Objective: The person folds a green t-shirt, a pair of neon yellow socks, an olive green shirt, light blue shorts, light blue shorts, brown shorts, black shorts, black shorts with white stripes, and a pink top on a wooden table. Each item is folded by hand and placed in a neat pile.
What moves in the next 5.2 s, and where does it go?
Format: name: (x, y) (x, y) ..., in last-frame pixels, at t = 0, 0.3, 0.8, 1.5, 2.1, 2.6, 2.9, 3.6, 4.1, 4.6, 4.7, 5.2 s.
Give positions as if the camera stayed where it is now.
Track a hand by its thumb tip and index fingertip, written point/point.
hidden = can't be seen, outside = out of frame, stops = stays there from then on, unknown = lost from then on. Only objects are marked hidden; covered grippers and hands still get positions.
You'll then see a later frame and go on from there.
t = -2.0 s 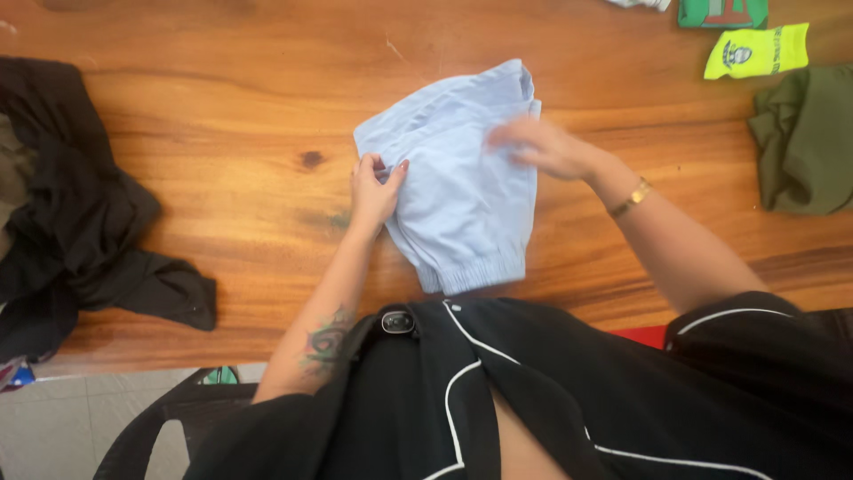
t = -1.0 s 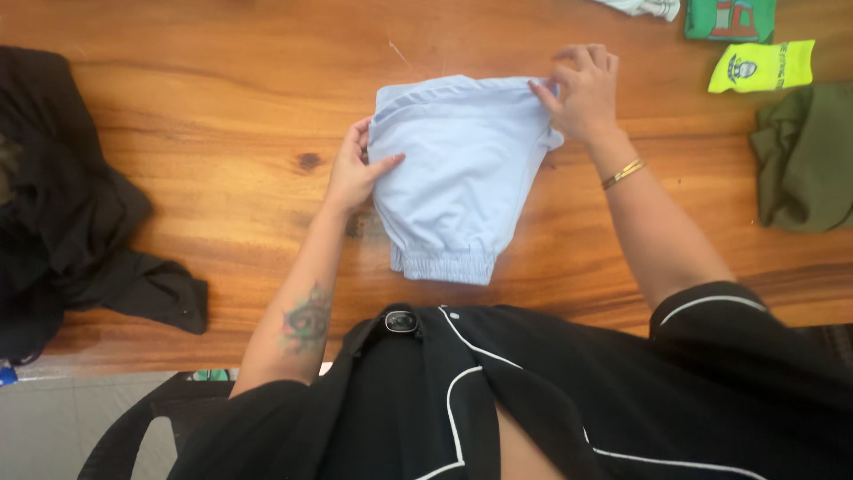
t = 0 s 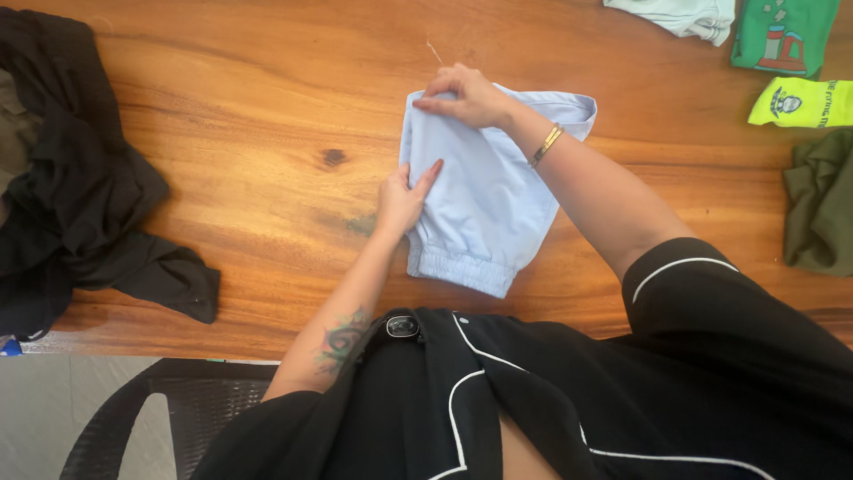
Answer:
light blue shorts: (482, 189) (482, 180) (487, 170) (500, 187) (507, 206) (522, 155) (553, 140) (636, 95) outside (659, 1) stops
left hand: (438, 169)/(421, 173) (428, 183)/(427, 172) (413, 200)/(405, 200) (413, 179)/(402, 186) (398, 263)/(440, 228) (446, 164)/(415, 150) (507, 175)/(500, 126) (527, 114)/(508, 50) (649, 57)/(665, 3) (353, 190)/(343, 173) (195, 160)/(145, 138) (58, 226)/outside
right hand: (420, 108)/(424, 102) (420, 93)/(419, 77) (575, 106)/(590, 101) (598, 71)/(614, 68) (548, 268)/(510, 227) (546, 176)/(557, 156) (498, 174)/(501, 129) (579, 147)/(593, 111) outside (630, 89)/(693, 78) (540, 171)/(560, 146) (498, 185)/(506, 165)

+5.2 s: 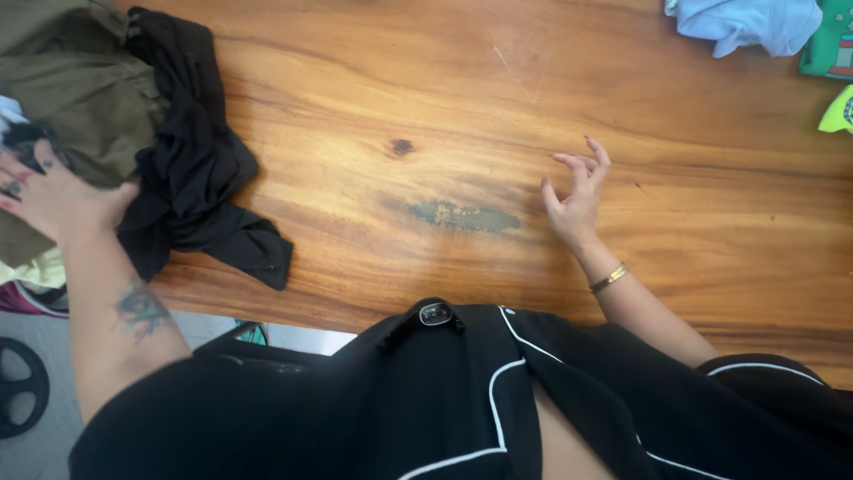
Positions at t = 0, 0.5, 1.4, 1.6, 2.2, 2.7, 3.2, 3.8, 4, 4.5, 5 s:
brown shorts: (77, 107) (115, 128) (378, 156) (356, 166) (504, 194) (504, 217) (563, 140) (539, 163) (531, 165) (536, 178) (561, 181)
black drawstring shorts: hidden (208, 177) (354, 244) (454, 211) (420, 278) stops
white and grey sock: (24, 136) (84, 150) (230, 186) stops
left hand: (121, 194)/(45, 158) (86, 167)/(58, 171) (410, 185)/(378, 164) (322, 140)/(306, 113) (527, 248)/(508, 242) (576, 194)/(577, 167) (525, 46)/(508, 20) (409, 191)/(404, 167) (477, 267)/(472, 237) (512, 273)/(494, 226) (542, 261)/(542, 244)
right hand: (548, 180)/(559, 159) (519, 201)/(526, 173) (437, 158)/(425, 139) (420, 187)/(452, 156) (630, 171)/(602, 180) (593, 201)/(599, 169) (640, 178)/(661, 147) (566, 310)/(561, 288) (607, 222)/(630, 201) (668, 178)/(689, 186) (696, 184)/(721, 176)

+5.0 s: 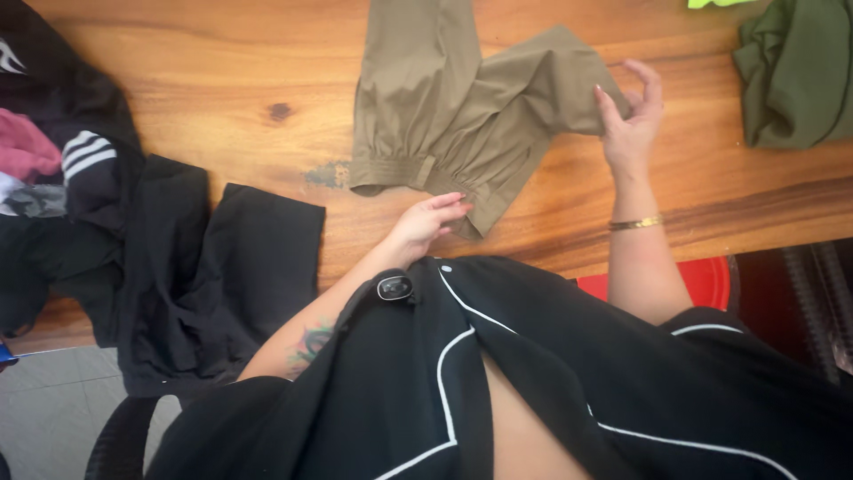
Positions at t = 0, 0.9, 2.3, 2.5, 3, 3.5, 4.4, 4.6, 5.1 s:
brown shorts: (467, 117) (442, 147) (437, 43) (478, 90) (464, 139) (455, 122) (457, 121) (451, 86) (455, 74)
left hand: (464, 206)/(464, 188) (385, 245)/(378, 234) (430, 24)/outside (412, 126)/(435, 105) (398, 116)/(412, 92) (377, 8)/outside (435, 191)/(444, 165) (431, 131)/(424, 135) (452, 105)/(428, 58)
right hand: (596, 93)/(618, 79) (618, 175)/(618, 156) unknown

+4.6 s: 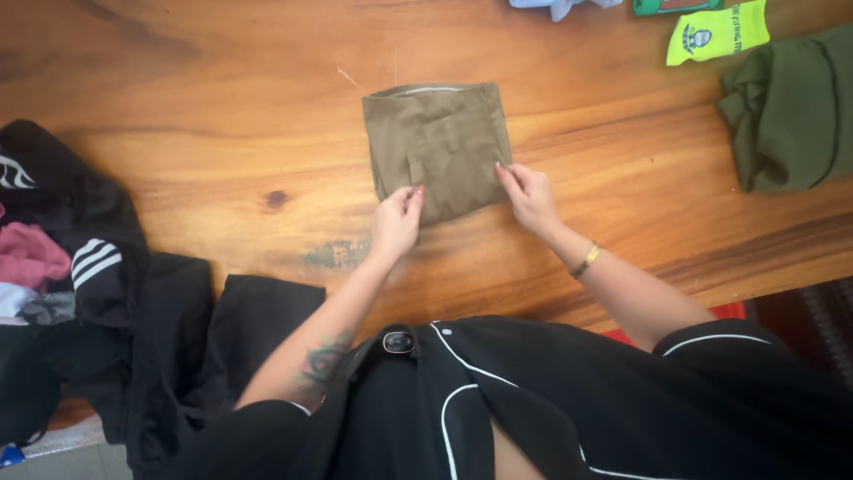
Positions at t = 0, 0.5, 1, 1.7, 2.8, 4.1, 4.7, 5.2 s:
brown shorts: (437, 152) (438, 142) (439, 150) (473, 165) outside hidden hidden hidden
black drawstring shorts: (213, 340) (213, 340) (213, 340) (213, 340) hidden (292, 308) (451, 203) (471, 189)
left hand: (422, 192)/(417, 196) (438, 170)/(412, 134) (453, 174)/(445, 130) (364, 204)/(354, 182) (525, 184)/(537, 160) (304, 257)/(295, 241) (291, 214)/(277, 204) (477, 253)/(472, 232)
right hand: (500, 170)/(500, 179) (486, 156)/(506, 136) (458, 157)/(457, 117) (501, 151)/(489, 117) outside (454, 244)/(445, 200) (523, 170)/(528, 157) (542, 185)/(561, 169)

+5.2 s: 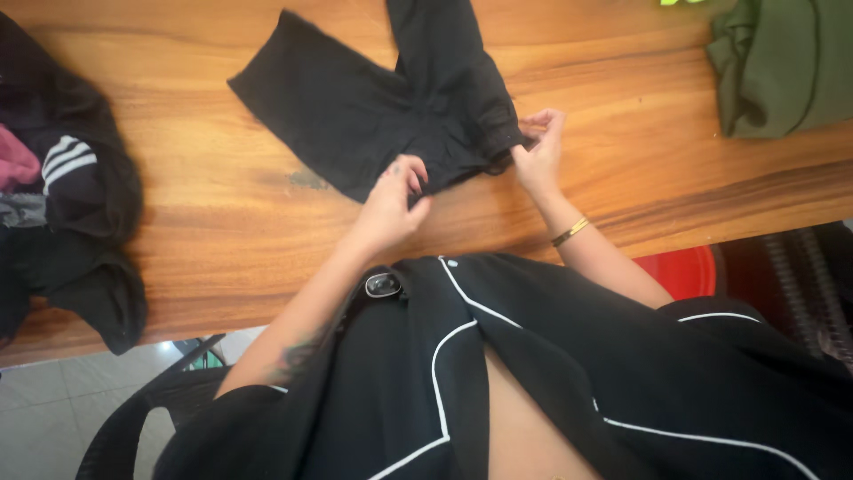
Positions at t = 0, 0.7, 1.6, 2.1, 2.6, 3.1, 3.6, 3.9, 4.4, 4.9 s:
black drawstring shorts: (407, 113) (408, 124) (454, 78) (439, 102) (420, 117) (387, 114) (373, 117) (379, 115) (377, 123) (403, 115)
left hand: (429, 200)/(424, 177) (301, 122)/(313, 67) outside (445, 103)/(431, 56) (361, 47)/(388, 32) (340, 53)/(359, 50) (318, 168)/(300, 149) (403, 123)/(402, 82) (317, 184)/(326, 132) (350, 153)/(373, 132)
right hand: (508, 134)/(529, 117) outside unknown

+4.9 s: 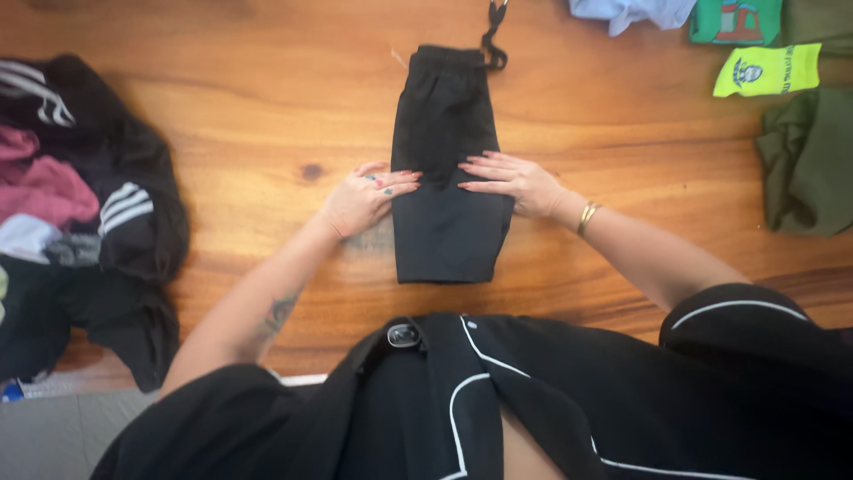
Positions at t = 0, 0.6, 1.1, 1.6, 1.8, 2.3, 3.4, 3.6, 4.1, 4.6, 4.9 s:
black drawstring shorts: (446, 171) (448, 90) (456, 90) (470, 49) (677, 13) outside hidden hidden hidden hidden hidden
black shorts with white stripes: (117, 160) (117, 160) (117, 160) (117, 160) (117, 160) (117, 160) (117, 160) (196, 111) (460, 128) (504, 106) (510, 123)
left hand: (392, 198)/(415, 181) (399, 97)/(393, 123) (413, 101)/(389, 102) (455, 69)/(465, 63) (486, 94)/(502, 95) (448, 142)/(461, 145) (234, 177)/(184, 166) (218, 146)/(202, 136) (338, 140)/(332, 133) (436, 125)/(403, 94) (413, 153)/(399, 128)
right hand: (491, 200)/(467, 187) (495, 89)/(504, 130) (418, 100)/(432, 42) (504, 113)/(509, 66) (719, 41)/(715, 19) outside (460, 214)/(451, 195) (462, 212)/(456, 194) (525, 166)/(534, 112) (545, 126)/(540, 119) (605, 93)/(589, 90)

